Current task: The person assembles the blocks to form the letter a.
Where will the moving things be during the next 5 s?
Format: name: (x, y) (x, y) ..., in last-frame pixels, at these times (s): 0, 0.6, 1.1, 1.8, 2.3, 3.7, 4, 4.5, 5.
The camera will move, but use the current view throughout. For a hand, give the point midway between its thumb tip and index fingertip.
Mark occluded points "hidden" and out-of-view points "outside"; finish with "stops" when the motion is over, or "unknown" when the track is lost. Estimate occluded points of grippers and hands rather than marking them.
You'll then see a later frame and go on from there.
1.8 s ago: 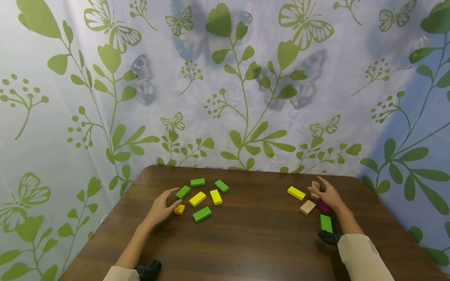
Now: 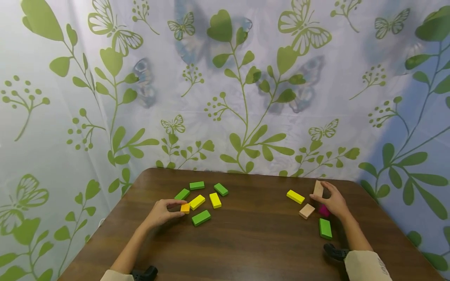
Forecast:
small orange block: (185, 208) (228, 205) (238, 223) (236, 223) (247, 220) (249, 216) (249, 216) (249, 217) (253, 215)
long natural wood block: (319, 190) (271, 186) (250, 201) (247, 203) (248, 203) (249, 202) (248, 202) (249, 202) (253, 201)
left hand: (188, 209) (231, 206) (241, 224) (237, 225) (248, 221) (250, 215) (249, 215) (247, 215) (212, 215)
right hand: (321, 189) (272, 187) (251, 201) (251, 200) (252, 201) (253, 203) (251, 208) (252, 208) (256, 207)

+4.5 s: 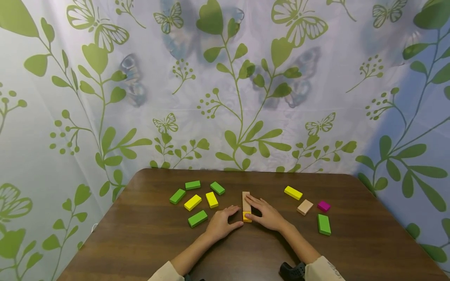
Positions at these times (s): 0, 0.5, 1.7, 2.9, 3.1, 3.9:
green rectangular block: (198, 219) (199, 218) (236, 228) (248, 228) stops
left hand: (244, 215) (208, 216) (241, 232) (251, 226) stops

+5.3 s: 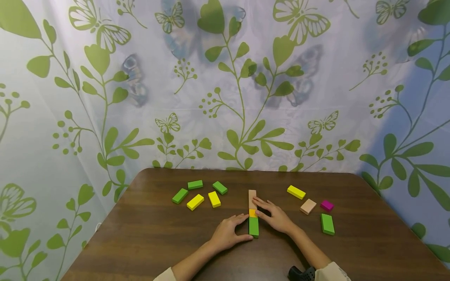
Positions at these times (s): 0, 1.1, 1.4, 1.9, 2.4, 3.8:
left hand: (255, 227) (255, 227) (254, 226) (256, 225) (259, 222) (224, 201)

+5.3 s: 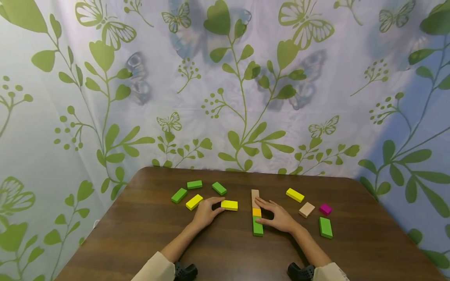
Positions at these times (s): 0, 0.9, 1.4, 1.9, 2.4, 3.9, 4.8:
yellow rectangular block: (229, 205) (243, 190) stops
green rectangular block: (219, 188) (219, 188) (219, 188) (219, 188) (220, 185) (223, 193) (229, 190)
left hand: (228, 204) (241, 189) (243, 189) (234, 183) (223, 184) (223, 193) (230, 190)

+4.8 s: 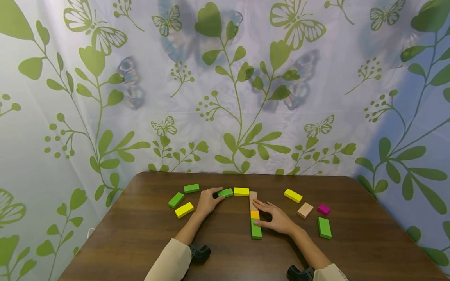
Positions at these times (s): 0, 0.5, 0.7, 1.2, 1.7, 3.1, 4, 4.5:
green rectangular block: (176, 200) (176, 200) (176, 200) (176, 200) (176, 198) (210, 186) (239, 213) (240, 214)
left hand: (227, 193) (227, 193) (227, 192) (211, 191) (180, 196) (210, 189) (240, 213) (241, 215)

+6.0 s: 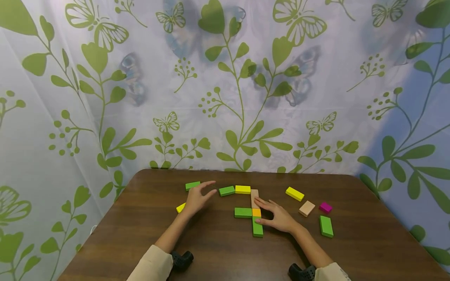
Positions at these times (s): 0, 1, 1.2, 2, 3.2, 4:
green rectangular block: (193, 185) (193, 184) (192, 185) (219, 200) (225, 211) (225, 211)
left hand: (218, 187) (194, 184) (193, 185) (219, 201) (226, 212) (197, 202)

